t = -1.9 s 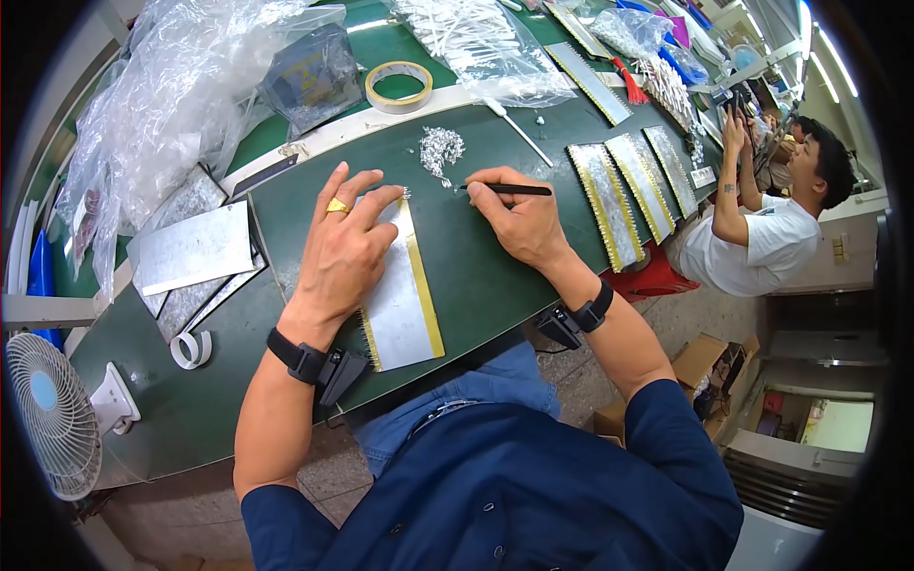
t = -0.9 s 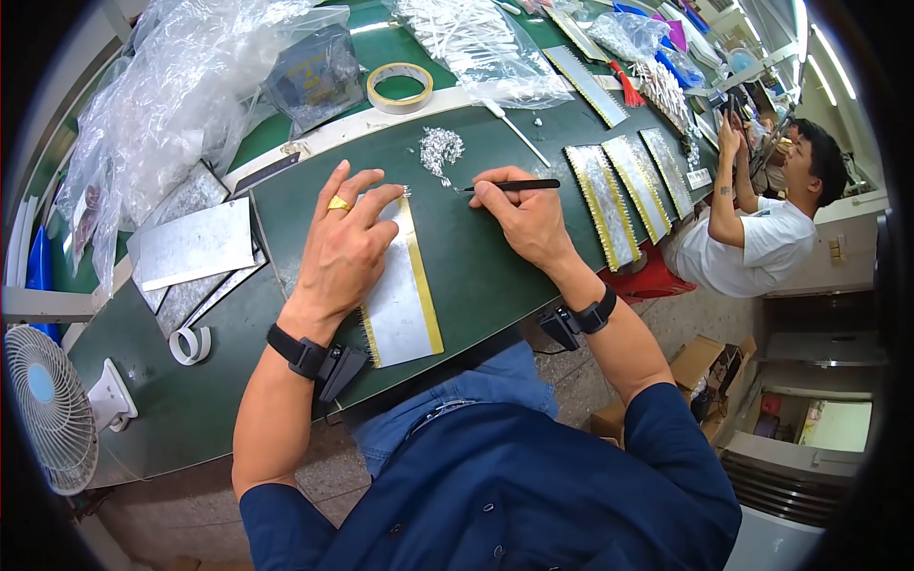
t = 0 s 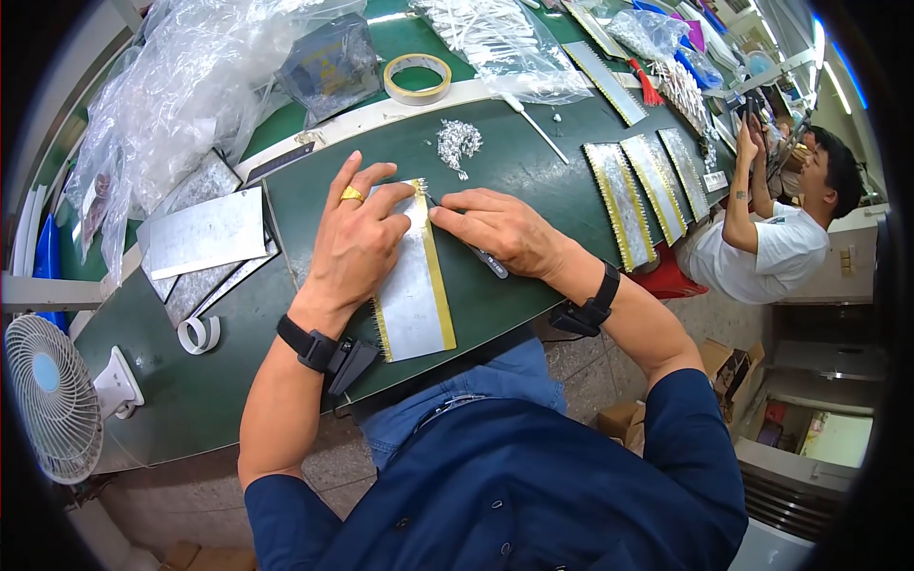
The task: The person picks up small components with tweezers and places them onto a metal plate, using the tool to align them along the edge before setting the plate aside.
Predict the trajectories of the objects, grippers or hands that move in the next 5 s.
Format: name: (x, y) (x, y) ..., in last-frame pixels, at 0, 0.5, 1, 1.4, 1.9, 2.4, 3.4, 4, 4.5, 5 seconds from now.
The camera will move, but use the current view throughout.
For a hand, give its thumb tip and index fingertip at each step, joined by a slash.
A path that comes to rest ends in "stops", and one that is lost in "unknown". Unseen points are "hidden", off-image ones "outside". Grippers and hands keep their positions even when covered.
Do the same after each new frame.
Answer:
black tweezers: (468, 240) (470, 241) (468, 239) (490, 208) (525, 173) (526, 169) (531, 178) (540, 182) (531, 195) (519, 211)
right hand: (460, 236)/(434, 212) (461, 235)/(435, 211) (461, 234)/(434, 211) (462, 208)/(457, 184) (489, 173)/(486, 166) (491, 172)/(487, 166) (495, 183)/(493, 178) (501, 182)/(500, 178) (495, 194)/(495, 184) (490, 205)/(487, 194)

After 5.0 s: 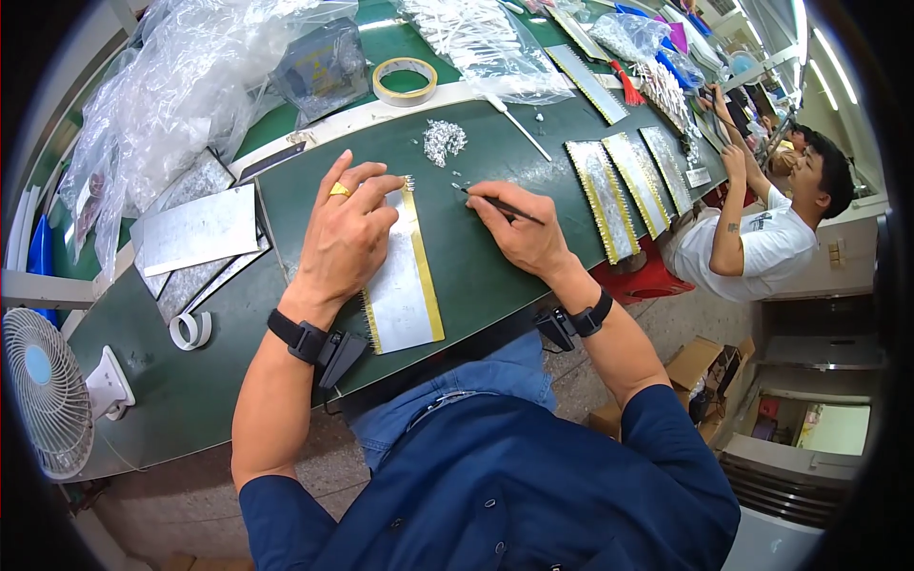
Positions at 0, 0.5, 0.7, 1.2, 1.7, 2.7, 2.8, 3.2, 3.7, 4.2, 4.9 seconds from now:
black tweezers: (504, 207) (477, 180) (475, 183) (473, 186) (472, 186) (518, 169) (517, 169) (519, 171) (458, 247) (457, 260) (467, 233)
left hand: (383, 211)/(379, 225) (370, 215)/(373, 225) (372, 221)/(380, 226) (376, 227)/(381, 234) (381, 229)/(381, 236) (377, 220)/(384, 224) (378, 220)/(384, 224) (380, 219)/(384, 225) (387, 208)/(384, 221) (399, 212)/(397, 216) (383, 208)/(384, 215)
right hand: (475, 202)/(473, 191) (443, 193)/(433, 187) (443, 195)/(434, 191) (440, 198)/(432, 192) (439, 198)/(431, 192) (483, 165)/(486, 179) (482, 163)/(485, 178) (487, 169)/(484, 180) (443, 234)/(437, 216) (439, 250)/(429, 231) (446, 231)/(432, 217)

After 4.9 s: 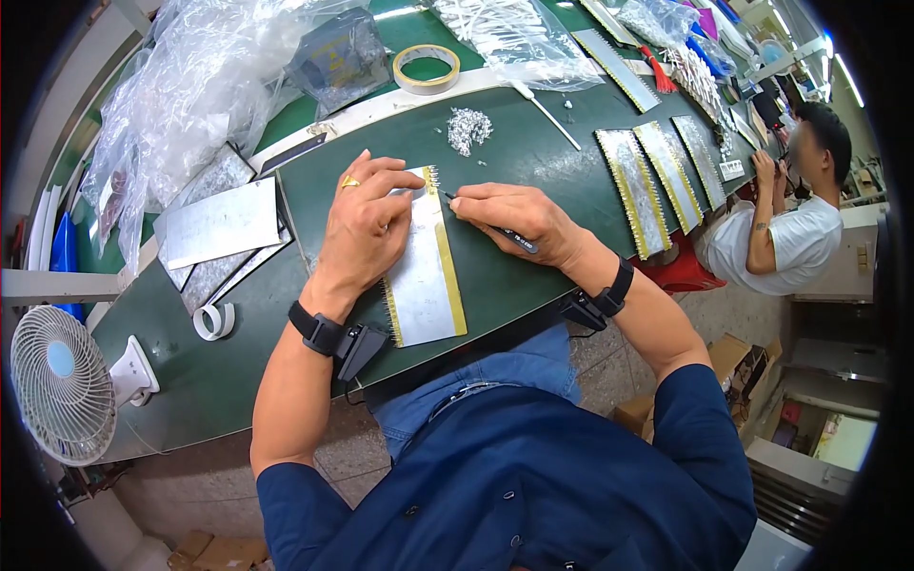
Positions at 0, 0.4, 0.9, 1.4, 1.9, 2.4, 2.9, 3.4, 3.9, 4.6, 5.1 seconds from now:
black tweezers: (493, 224) (492, 223) (491, 222) (490, 222) (535, 166) (536, 168) (539, 166) (533, 138) (528, 165) (485, 238) (482, 239)
left hand: (406, 198)/(408, 206) (405, 200)/(408, 210) (407, 201)/(409, 211) (412, 210)/(413, 218) (411, 214)/(404, 230) (411, 204)/(405, 217) (410, 207)/(406, 217) (408, 211)/(409, 217) (407, 213)/(408, 218) stops
right hand: (472, 222)/(457, 208) (472, 220)/(458, 204) (475, 223)/(458, 205) (470, 219)/(457, 205) (498, 169)/(497, 159) (503, 166)/(503, 161) (504, 165)/(501, 158) (501, 148)/(499, 145) (498, 174)/(495, 162) (474, 234)/(454, 211) (473, 237)/(450, 213)

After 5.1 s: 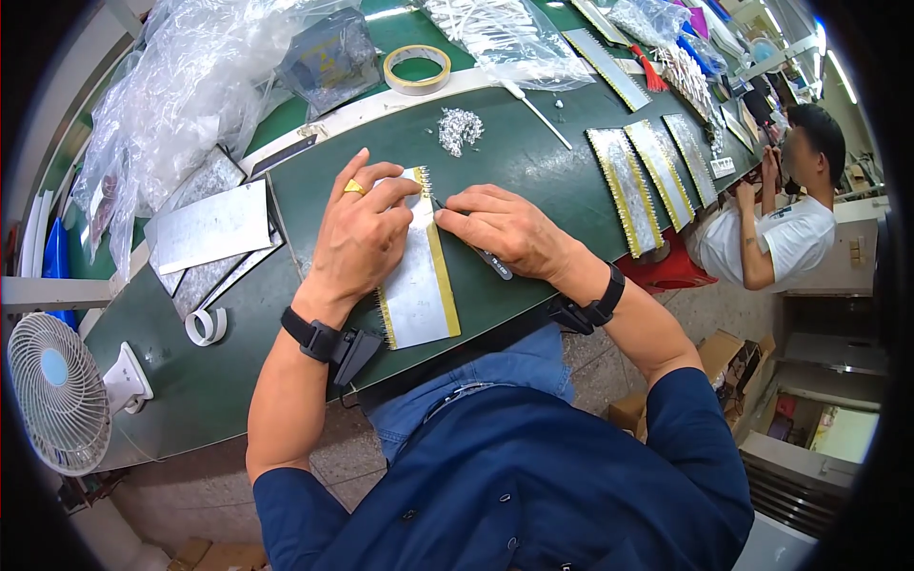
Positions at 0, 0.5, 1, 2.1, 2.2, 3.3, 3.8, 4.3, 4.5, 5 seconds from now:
black tweezers: (474, 240) (473, 239) (530, 168) (528, 140) (529, 148) (479, 263) (485, 246) (478, 246) stops
left hand: (397, 215)/(395, 225) (402, 216)/(394, 235) (403, 221)/(394, 238) (400, 219)/(392, 231) (399, 219)/(391, 231) (425, 216)/(416, 227) (403, 201)/(401, 209) (389, 205)/(393, 214) (388, 207)/(391, 217) (395, 214)/(396, 224)
right hand: (464, 238)/(441, 214) (464, 236)/(440, 214) (493, 162)/(487, 162) (492, 140)/(493, 148) (492, 148)/(492, 152) (467, 255)/(446, 228) (476, 242)/(453, 217) (468, 240)/(445, 217) stops

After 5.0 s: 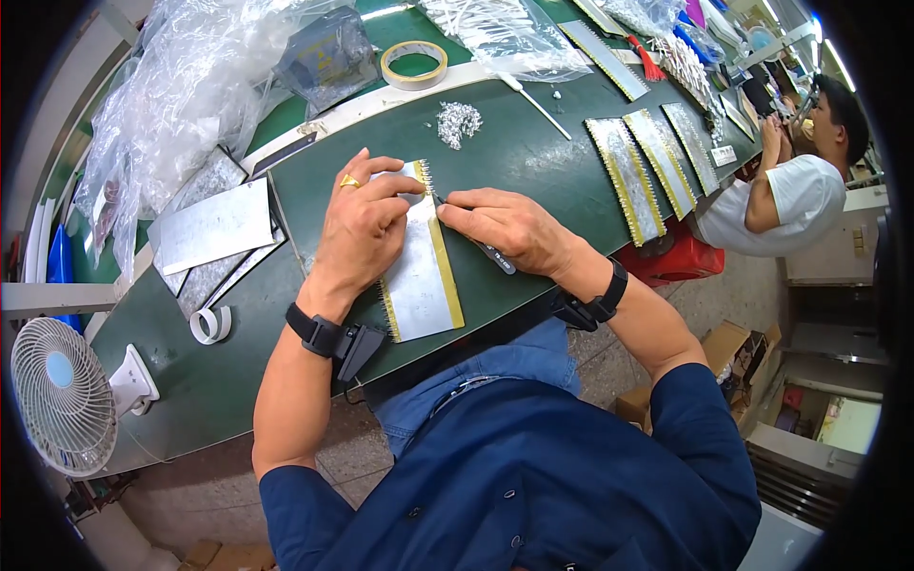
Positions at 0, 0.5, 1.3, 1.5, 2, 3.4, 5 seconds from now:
black tweezers: (477, 237) (476, 237) (504, 123) (481, 99) (527, 126) (543, 154) (544, 146)
right hand: (468, 232)/(444, 209) (469, 231)/(445, 210) (464, 134)/(465, 130) (448, 112)/(450, 117) (483, 131)/(482, 133) (517, 165)/(517, 159) (519, 163)/(519, 163)

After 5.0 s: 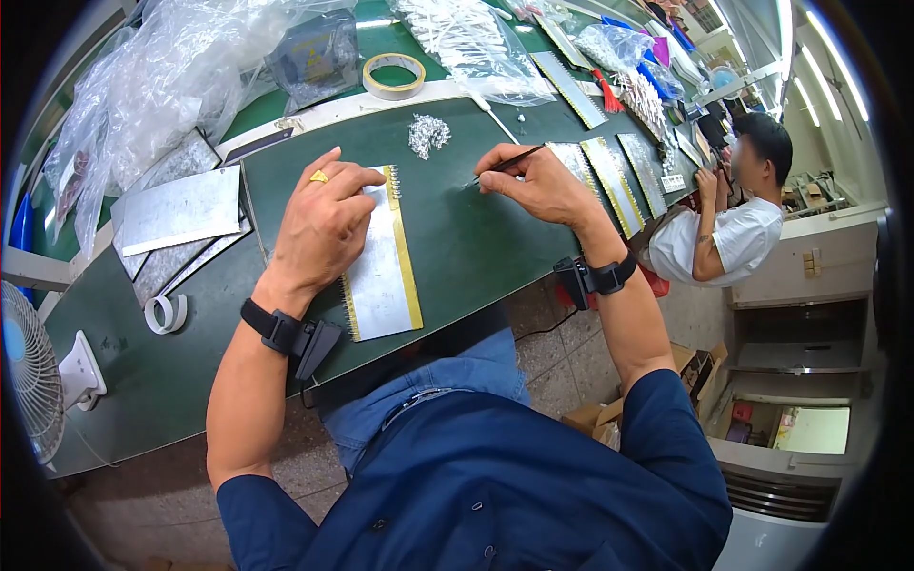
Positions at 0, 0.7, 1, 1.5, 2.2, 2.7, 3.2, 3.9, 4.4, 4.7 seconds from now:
black tweezers: (506, 163) (507, 160) (507, 164) (463, 222) (445, 245) (443, 242) (448, 237) (492, 182) (488, 135) (487, 145)
left hand: (361, 203)/(354, 218) (364, 207)/(362, 217) (363, 207)/(359, 216) (361, 209)/(354, 221) (367, 218)/(364, 227) (364, 216)/(357, 226) (371, 227)/(362, 240) (371, 225)/(368, 232) (357, 208)/(355, 214) (356, 208)/(355, 213)
right hand: (481, 177)/(481, 178) (480, 175)/(480, 176) (476, 177)/(475, 177) (431, 216)/(429, 199) (423, 241)/(411, 222) (422, 238)/(410, 221) (422, 234)/(415, 220) (460, 170)/(459, 161) (459, 128)/(458, 130) (457, 143)/(455, 147)

